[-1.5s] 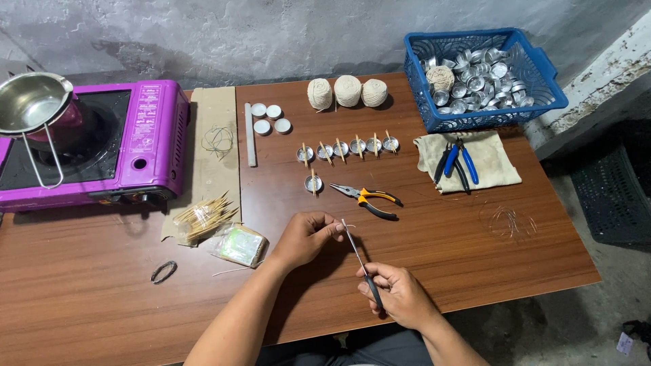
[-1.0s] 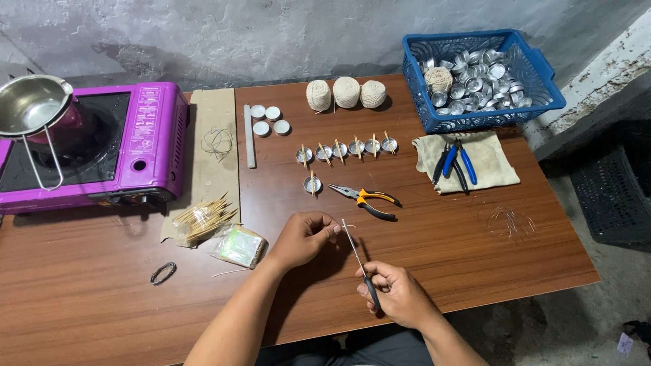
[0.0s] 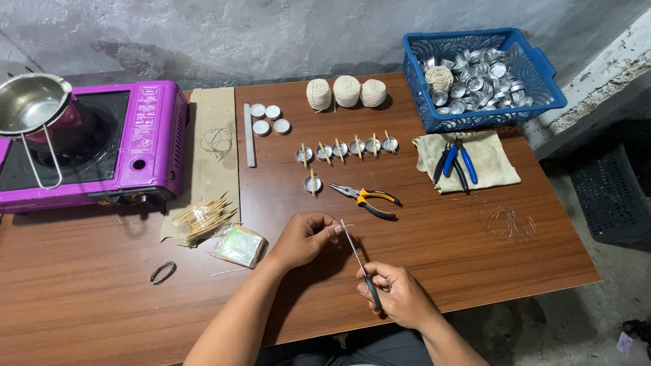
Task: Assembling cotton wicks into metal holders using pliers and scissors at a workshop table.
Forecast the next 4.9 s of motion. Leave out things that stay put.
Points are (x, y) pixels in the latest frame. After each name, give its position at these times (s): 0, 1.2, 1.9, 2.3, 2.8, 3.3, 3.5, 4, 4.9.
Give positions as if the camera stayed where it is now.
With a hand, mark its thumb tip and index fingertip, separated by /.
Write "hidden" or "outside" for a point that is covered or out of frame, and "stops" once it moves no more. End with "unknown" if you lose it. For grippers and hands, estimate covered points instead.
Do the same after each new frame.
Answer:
black-handled scissors: (363, 269) (392, 270) (367, 276) (366, 274) (365, 274) (367, 272) (391, 260) (434, 253) (445, 246)
long white cotton string: (338, 227) (337, 219) (341, 233) (342, 233) (341, 232) (335, 229) (330, 225) (241, 277) (229, 284)
left hand: (341, 228)/(340, 235) (333, 221)/(332, 219) (340, 230)/(332, 229) (341, 231)/(331, 229) (341, 231)/(327, 229) (337, 226)/(324, 226) (333, 223)/(327, 223) (330, 231)/(331, 231) (339, 247)/(331, 237)
right hand: (360, 287)/(359, 282) (385, 289)/(385, 275) (363, 294)/(369, 288) (362, 293)/(368, 287) (361, 292)/(366, 285) (363, 289)/(368, 284) (386, 279)/(388, 266) (445, 273)/(445, 252) (458, 262)/(456, 253)

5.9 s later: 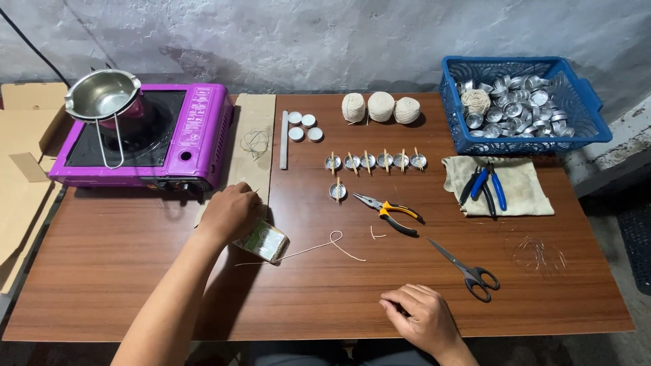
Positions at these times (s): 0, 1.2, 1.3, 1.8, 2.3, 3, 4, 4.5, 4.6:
short cotton wick piece: (371, 232) (371, 232) (371, 232) (371, 232) (370, 226) (367, 218) hidden hidden hidden
pair of wooden toothpicks: hidden (271, 194) (298, 203) (347, 212) (343, 212) (359, 223) (365, 224) stops
left hand: (260, 206)/(257, 205) (270, 187)/(273, 182) (296, 198)/(299, 191) (342, 202)/(347, 199) (346, 212)/(351, 209) (361, 229)/(366, 226) (366, 235)/(370, 232) stops
right hand: (382, 301)/(383, 299) (382, 298)/(383, 298) (381, 298)/(382, 299) (377, 237)/(377, 232) (373, 240)/(377, 235) (371, 217)/(372, 201) (371, 213)/(366, 210) (370, 216)/(364, 208) (370, 218)/(363, 210)

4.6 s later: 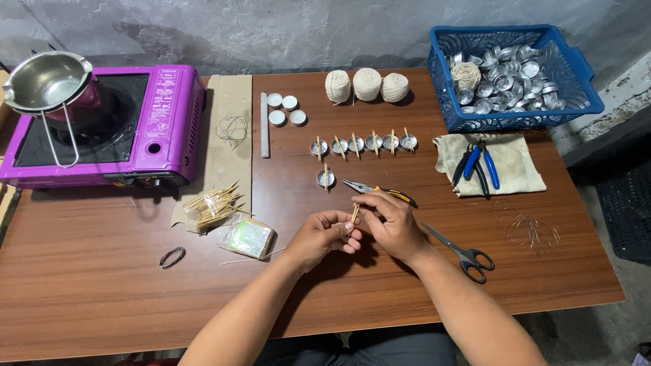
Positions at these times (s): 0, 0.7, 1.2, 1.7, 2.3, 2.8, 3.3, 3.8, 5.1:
short cotton wick piece: hidden hidden hidden (349, 205) (352, 208) (353, 214) (354, 220) (354, 218) (343, 207)
pair of wooden toothpicks: (355, 215) (350, 213) (351, 210) (351, 211) (350, 211) (354, 211) (357, 216) (354, 217) (344, 201)
left hand: (354, 225)/(360, 221) (352, 218)/(355, 218) (352, 217)/(353, 216) (352, 218)/(354, 217) (351, 215)/(352, 212) (351, 217)/(355, 215) (352, 224)/(358, 224) (354, 222)/(358, 223) (340, 210)/(344, 214)
right hand: (360, 209)/(352, 201) (356, 213)/(349, 199) (354, 212)/(354, 203) (357, 210)/(354, 210) (357, 210)/(354, 213) (360, 205)/(349, 198) (356, 211)/(351, 215) (353, 209)/(351, 215) (381, 225)/(371, 220)

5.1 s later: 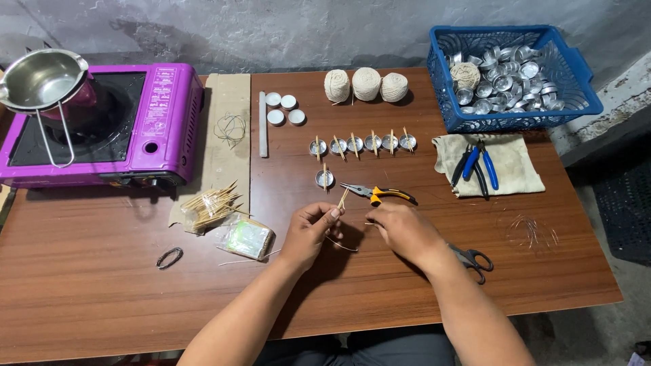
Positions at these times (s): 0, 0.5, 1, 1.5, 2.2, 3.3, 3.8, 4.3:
short cotton wick piece: (341, 207) (341, 208) (352, 220) (353, 218) (353, 220) (354, 225) (355, 229) hidden
pair of wooden toothpicks: (342, 201) (342, 202) (355, 212) (356, 211) (356, 215) (360, 218) stops
left hand: (338, 210)/(342, 214) (337, 210)/(341, 213) (350, 220)/(354, 224) (350, 220)/(352, 225) (350, 221)/(353, 225) (354, 227)/(357, 230) stops
right hand: (379, 226)/(369, 220) (392, 195)/(394, 175) (381, 197)/(371, 193) (388, 212)/(370, 199) (369, 214)/(358, 197) (359, 224)/(356, 218) (367, 218)/(361, 220) (367, 223)/(365, 224)

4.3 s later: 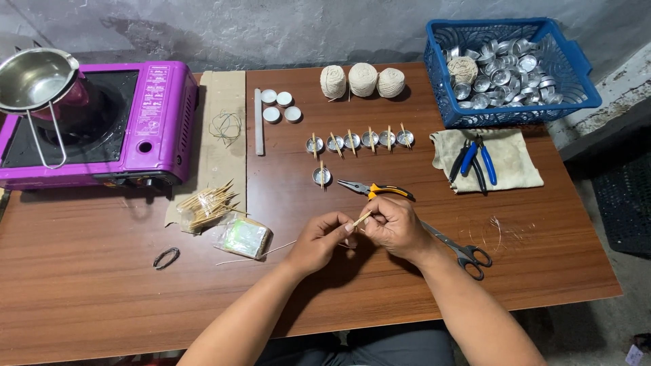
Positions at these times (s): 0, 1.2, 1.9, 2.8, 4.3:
pair of wooden toothpicks: (361, 219) (355, 216) (353, 215) (345, 208) (347, 210)
left hand: (354, 224)/(358, 231) (354, 222)/(352, 216) (349, 217)/(350, 217) (342, 210)/(345, 210) (341, 214)/(346, 214)
right hand: (365, 220)/(362, 221) (358, 216)/(357, 217) (358, 210)/(357, 216) (352, 216)/(351, 209) (474, 273)/(464, 252)

